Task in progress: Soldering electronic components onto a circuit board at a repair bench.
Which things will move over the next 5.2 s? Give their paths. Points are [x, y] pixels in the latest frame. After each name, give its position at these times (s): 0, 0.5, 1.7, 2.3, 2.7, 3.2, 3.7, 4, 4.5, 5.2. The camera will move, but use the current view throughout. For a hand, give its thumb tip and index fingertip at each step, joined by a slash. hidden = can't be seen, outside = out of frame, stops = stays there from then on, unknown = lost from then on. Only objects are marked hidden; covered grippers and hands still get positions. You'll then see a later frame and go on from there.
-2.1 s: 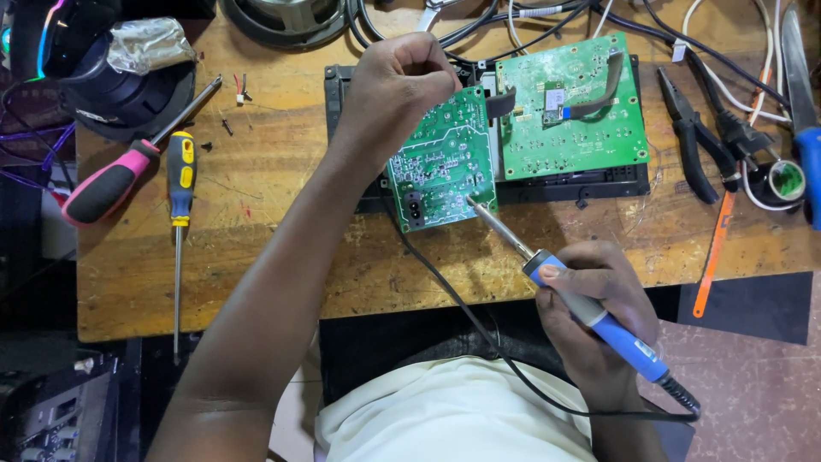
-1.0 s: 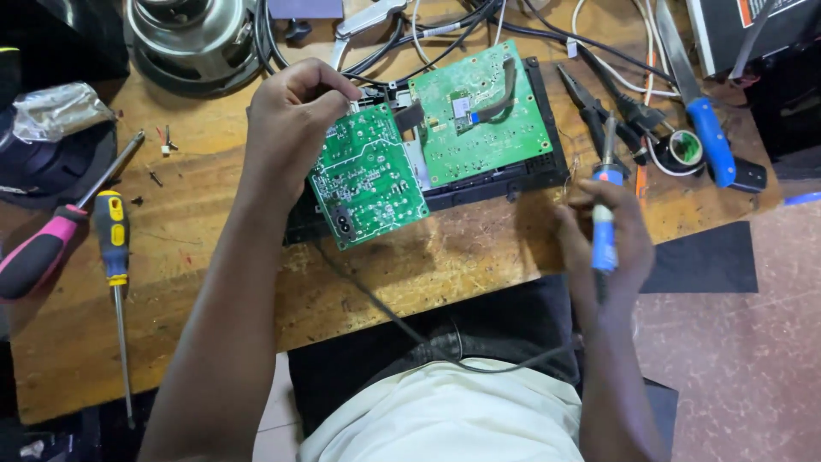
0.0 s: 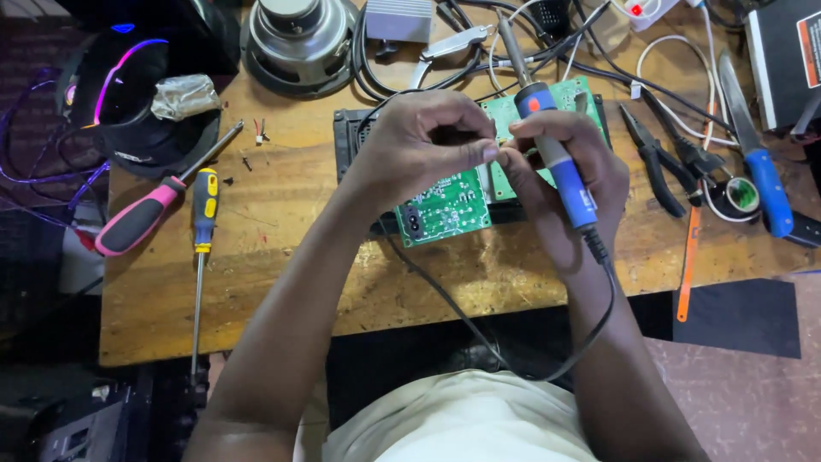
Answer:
blue and grey soldering iron: [549, 141] [595, 276] [582, 258] [567, 277] [566, 278] [559, 281] [551, 290] [536, 296] [536, 295] [532, 301]
thin solder wire: [499, 144] hidden [458, 181] [462, 183] [462, 185] [461, 184] [457, 164] [446, 131] [447, 166] [454, 179]
left hand: [499, 154]/[495, 144] [438, 143]/[437, 153] [446, 171]/[439, 182] [449, 170]/[443, 179] [447, 171]/[443, 179] [447, 169]/[443, 180] [444, 154]/[441, 159] [436, 119]/[431, 124] [439, 158]/[428, 165] [450, 173]/[433, 173]
right hand: [496, 153]/[520, 136] [585, 274]/[574, 257] [591, 255]/[571, 235] [552, 283]/[543, 270] [548, 286]/[540, 271] [538, 290]/[530, 276] [527, 294]/[521, 282] [518, 304]/[503, 287] [515, 300]/[501, 286] [507, 304]/[500, 291]

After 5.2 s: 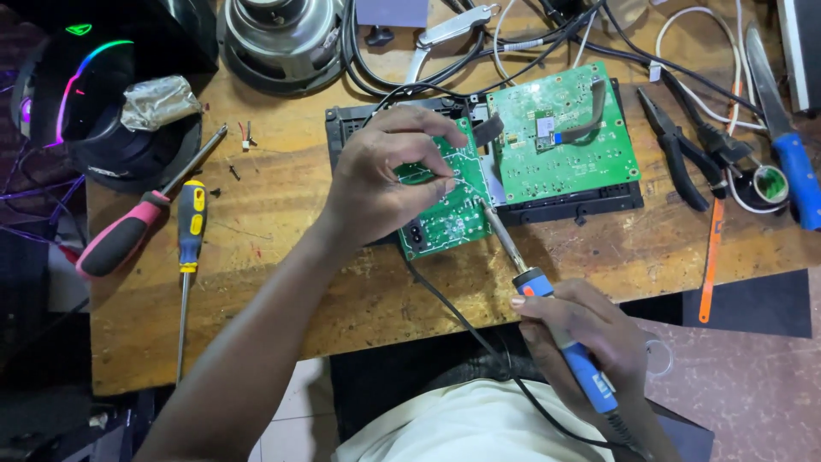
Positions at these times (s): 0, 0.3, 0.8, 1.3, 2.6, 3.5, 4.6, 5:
blue and grey soldering iron: [554, 318] [561, 317] [573, 312] [568, 313] [564, 313] [588, 296] [577, 305] [576, 306]
thin solder wire: [464, 186] [463, 188] [463, 184] [460, 184] [456, 182] [450, 172] [455, 186] [455, 188]
left hand: [460, 178]/[441, 181] [458, 181]/[439, 184] [451, 179]/[439, 182] [447, 182]/[436, 183] [442, 179]/[432, 180] [438, 170]/[432, 170] [442, 181]/[432, 184] [439, 179]/[435, 185]
right hand: [526, 321]/[519, 308] [535, 319]/[525, 307] [549, 321]/[538, 300] [544, 321]/[534, 307] [535, 319]/[523, 312] [568, 305]/[567, 269] [549, 312]/[552, 276] [551, 312]/[555, 276]

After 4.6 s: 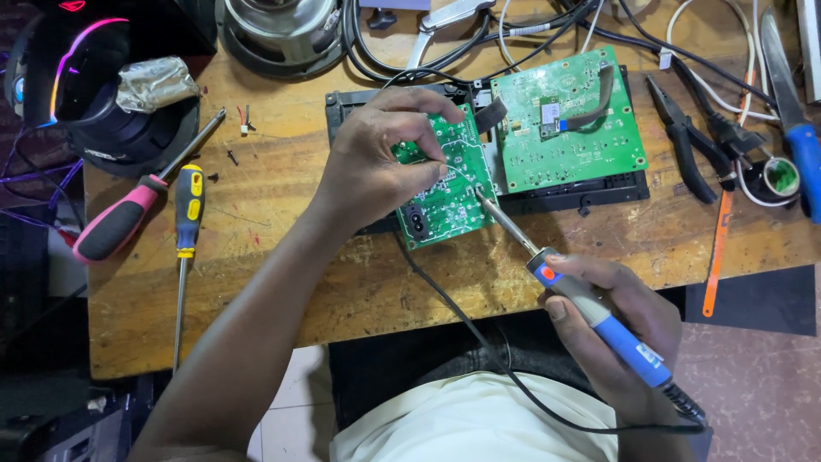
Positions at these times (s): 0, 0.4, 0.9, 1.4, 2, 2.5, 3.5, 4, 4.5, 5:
right hand: [551, 302]/[555, 266] [553, 302]/[558, 266] [553, 300]/[559, 264] [554, 300]/[557, 266] [555, 294]/[560, 268] [557, 296]/[559, 270] [543, 298]/[548, 274] stops

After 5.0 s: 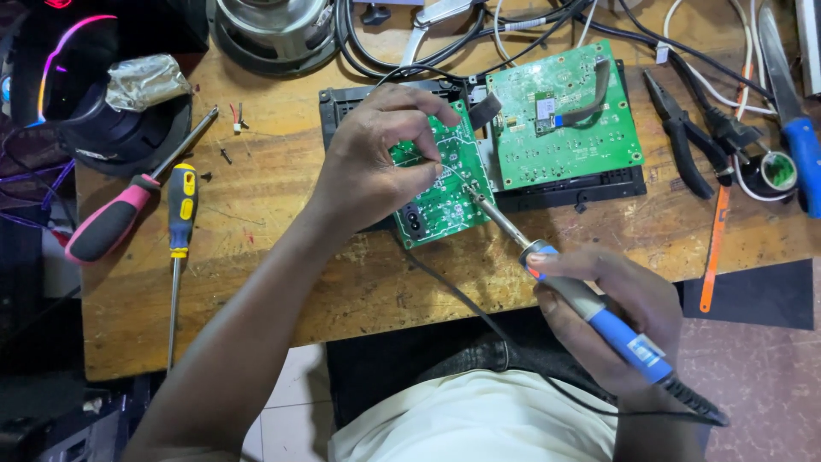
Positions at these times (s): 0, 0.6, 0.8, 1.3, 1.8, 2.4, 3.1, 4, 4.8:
blue and grey soldering iron: [575, 293] [582, 282] [584, 283] [591, 287] [573, 286] [568, 291] [576, 283] [632, 218] [601, 220]
right hand: [544, 291]/[540, 273] [551, 285]/[547, 260] [552, 284]/[550, 256] [556, 288]/[556, 256] [539, 287]/[540, 260] [537, 291]/[534, 276] [544, 283]/[543, 259] [598, 222]/[605, 188] [584, 220]/[578, 195]

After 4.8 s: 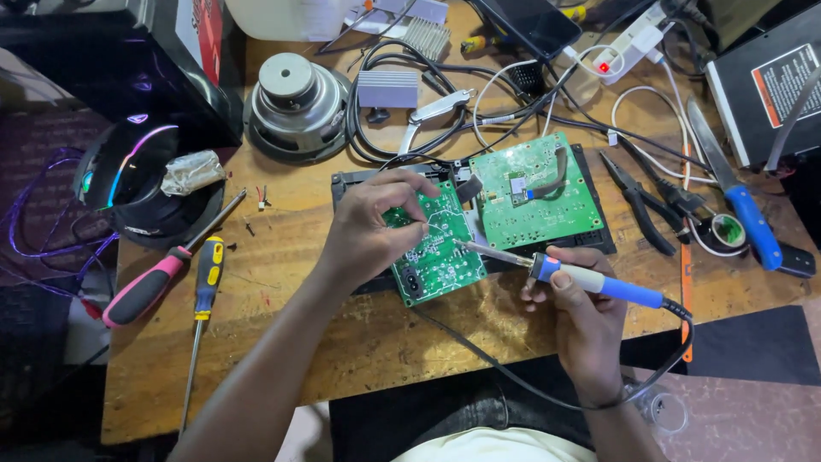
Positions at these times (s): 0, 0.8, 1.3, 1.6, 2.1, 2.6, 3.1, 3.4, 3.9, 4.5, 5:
blue and grey soldering iron: [573, 276] [568, 274] [569, 274] [570, 274] [567, 287] [566, 296] [566, 293] [566, 289] [565, 292] [557, 308] [564, 291]
right hand: [558, 276]/[552, 255] [554, 274]/[548, 254] [557, 277]/[548, 251] [558, 278]/[549, 252] [548, 289]/[546, 266] [541, 293]/[542, 273] [548, 289]/[546, 271] [550, 285]/[544, 268] [548, 288]/[544, 268] [532, 303]/[537, 275] [548, 288]/[541, 268]

